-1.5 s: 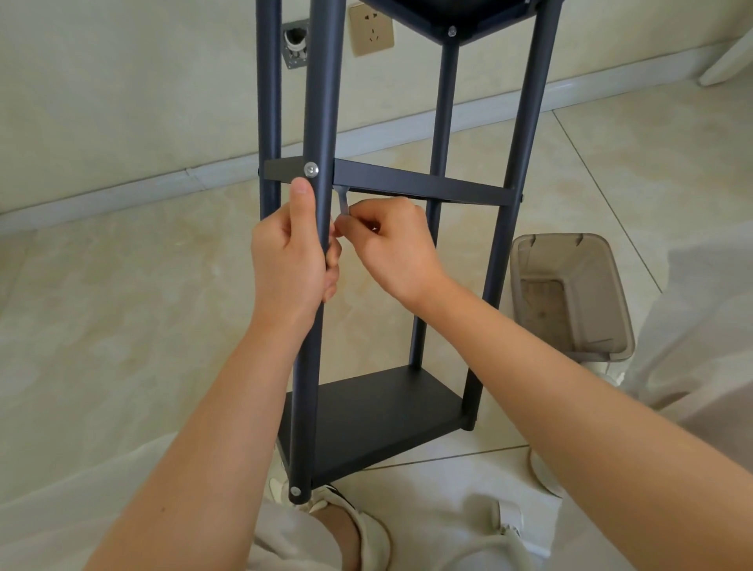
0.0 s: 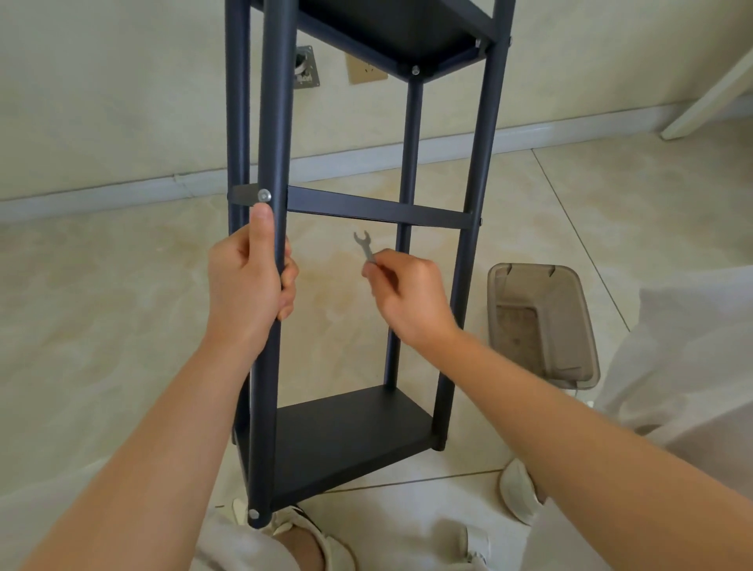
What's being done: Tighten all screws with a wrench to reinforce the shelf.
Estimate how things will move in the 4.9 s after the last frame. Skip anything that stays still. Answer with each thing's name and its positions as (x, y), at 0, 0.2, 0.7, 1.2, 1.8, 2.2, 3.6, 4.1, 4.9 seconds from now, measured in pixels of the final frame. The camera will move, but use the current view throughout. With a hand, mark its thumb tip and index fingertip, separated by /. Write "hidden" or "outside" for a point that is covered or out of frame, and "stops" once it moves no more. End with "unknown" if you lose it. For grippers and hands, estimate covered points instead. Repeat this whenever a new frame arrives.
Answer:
black three-tier metal shelf: (351, 206) (344, 206) (346, 211) (344, 213) (339, 202) (344, 212) (370, 193) (386, 194) (363, 191)
small silver open-end wrench: (368, 253) (383, 238) (474, 196) (468, 173) (457, 131) (419, 80) (339, 84) (309, 75) (392, 209)
left hand: (254, 194)/(291, 257) (246, 197)/(288, 259) (295, 230)/(282, 261) (296, 231)/(282, 260) (228, 226)/(229, 251) (227, 251)/(235, 264) (397, 239)/(416, 250) (355, 220)/(379, 274) (302, 224)/(338, 277)
right hand: (371, 264)/(365, 277) (392, 248)/(391, 266) (471, 211)/(473, 209) (453, 216)/(455, 210) (451, 150)/(446, 157) (407, 111)/(399, 129) (331, 108)/(316, 119) (305, 101)/(285, 113) (385, 227)/(380, 241)

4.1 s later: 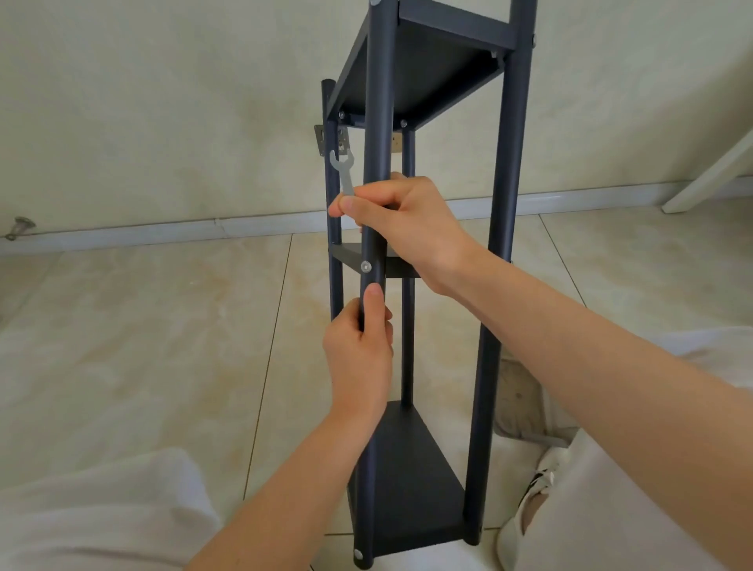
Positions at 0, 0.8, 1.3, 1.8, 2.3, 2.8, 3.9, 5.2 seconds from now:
black three-tier metal shelf: (398, 266) (380, 259) (381, 254) (361, 257) (362, 260) (370, 263) stops
small silver open-end wrench: (346, 181) (402, 276) (370, 287) (344, 280) (344, 281) (341, 283) (355, 279) (363, 280)
left hand: (371, 284)/(389, 328) (329, 284)/(354, 327) (321, 277)/(345, 317) (302, 284)/(329, 320) (307, 286)/(333, 324) (312, 288)/(338, 325) (321, 286)/(341, 325) (318, 282)/(339, 320)
right hand: (342, 198)/(326, 206) (395, 290)/(391, 301) (371, 301)/(368, 320) (340, 288)/(349, 304) (343, 287)/(348, 311) (345, 290)/(348, 313) (351, 286)/(363, 313) (357, 290)/(367, 316)

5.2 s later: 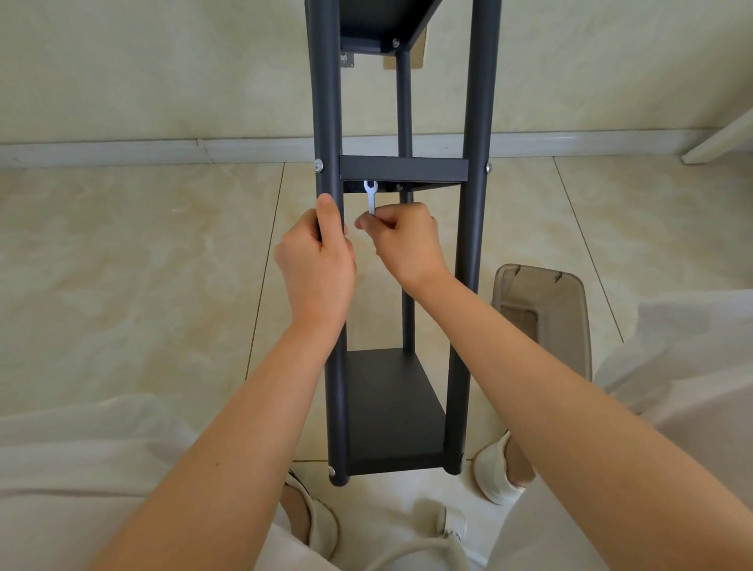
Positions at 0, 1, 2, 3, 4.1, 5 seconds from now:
black three-tier metal shelf: (388, 172) (393, 175) (385, 173) (404, 183) (426, 205) (408, 185)
small silver open-end wrench: (372, 204) (353, 199) (377, 221) (483, 76) (443, 49) (405, 63)
left hand: (325, 194)/(346, 244) (329, 196)/(349, 248) (325, 193)/(344, 248) (339, 203)/(340, 257) (309, 208)/(317, 210) (411, 237)/(397, 252)
right hand: (364, 214)/(374, 244) (352, 202)/(366, 237) (373, 233)/(384, 266) (468, 107)/(459, 124) (419, 87)/(415, 114) (373, 68)/(367, 87)

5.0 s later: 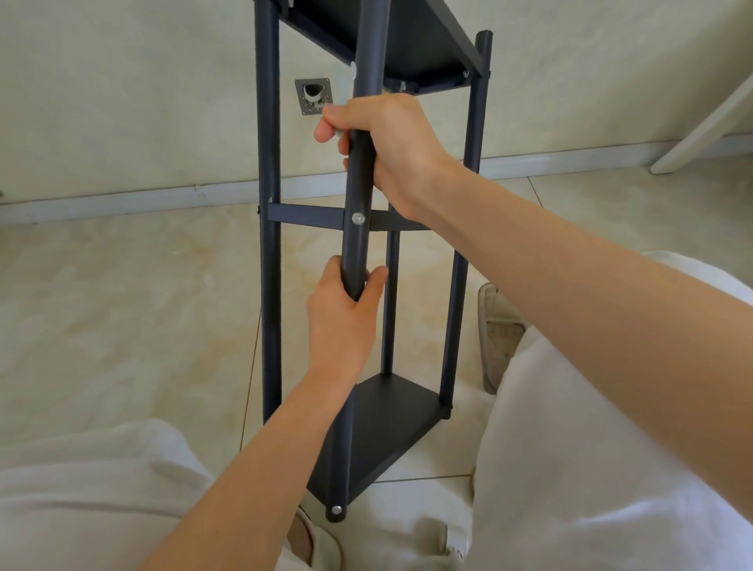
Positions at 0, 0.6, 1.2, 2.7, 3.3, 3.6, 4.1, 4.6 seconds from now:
black three-tier metal shelf: (371, 220) (358, 220) (340, 213) (338, 227) (346, 229) stops
small silver open-end wrench: (355, 124) (338, 131) (389, 217) (314, 243) (311, 245) (314, 249) stops
left hand: (380, 264)/(368, 279) (365, 258)/(355, 284) (338, 236)/(341, 271) (281, 247)/(302, 291) (285, 247)/(310, 290) stops
right hand: (330, 129)/(326, 145) (331, 155)/(325, 182) (380, 228)/(368, 250) (313, 248)/(312, 272) (313, 247)/(311, 270) (311, 255)/(309, 280) (315, 265)/(315, 285) (317, 257)/(317, 278)

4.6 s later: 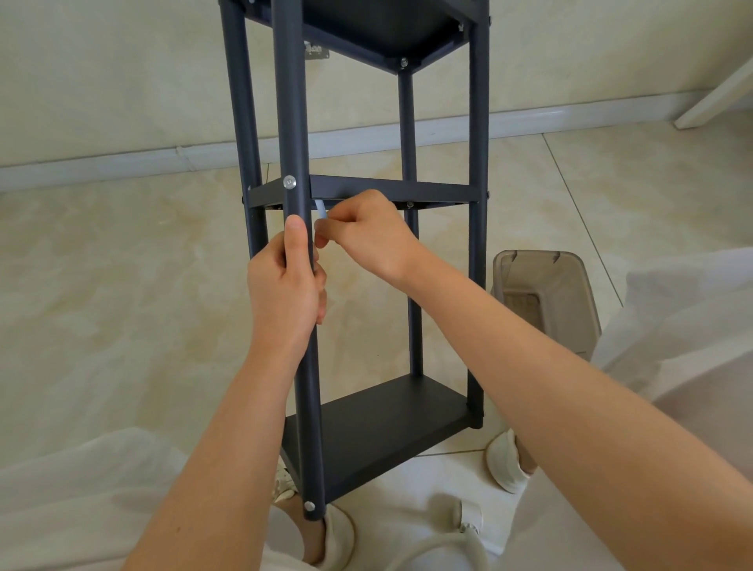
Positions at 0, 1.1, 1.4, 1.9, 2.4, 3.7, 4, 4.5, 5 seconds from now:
small silver open-end wrench: (322, 213) (315, 212) (326, 216) (320, 215) (320, 215) (354, 234) (409, 204) (469, 145) (477, 130)
left hand: (290, 215)/(317, 267) (288, 217)/(315, 271) (288, 217)/(313, 271) (289, 216)/(315, 271) (288, 219)/(318, 271) (287, 215)/(313, 273) (301, 222)/(305, 275) (316, 255)/(306, 273) (305, 241)/(292, 279)
right hand: (322, 225)/(323, 250) (318, 218)/(321, 248) (329, 232)/(328, 257) (323, 227)/(323, 251) (322, 225)/(324, 250) (350, 244)/(344, 256) (402, 222)/(396, 233) (455, 165)/(480, 165) (449, 150)/(465, 152)

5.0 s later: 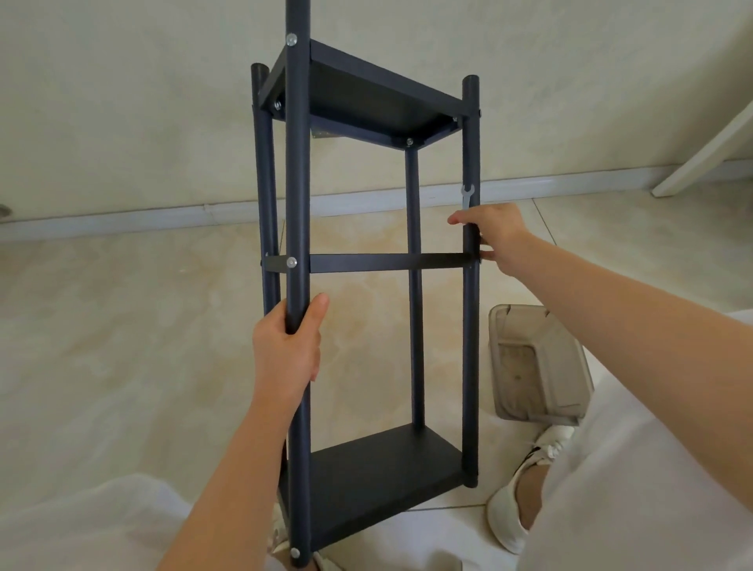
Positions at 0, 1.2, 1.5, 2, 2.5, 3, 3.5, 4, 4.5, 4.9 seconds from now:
black three-tier metal shelf: (365, 261) (378, 262) (389, 258) (415, 242) (407, 250) (393, 251) (374, 255) (358, 255) (359, 249) (367, 250)
small silver open-end wrench: (467, 205) (417, 124) (409, 120) (387, 121) (358, 148) (327, 145) (361, 205) (367, 288) (354, 272) (355, 270)
left hand: (319, 296)/(307, 328) (266, 304)/(274, 319) (295, 322)/(260, 294) (399, 266)/(414, 287) (401, 289)/(393, 312) (365, 286)/(355, 317) (343, 272)/(334, 311) (313, 269)/(339, 320) (312, 261)/(341, 315) (327, 264)/(359, 314)
right hand: (444, 220)/(458, 222) (405, 157)/(398, 169) (393, 154)/(390, 164) (373, 158)/(364, 174) (342, 176)/(336, 184) (319, 167)/(306, 181) (364, 220)/(355, 241) (373, 300)/(379, 320) (353, 297)/(352, 302) (353, 287)/(364, 305)

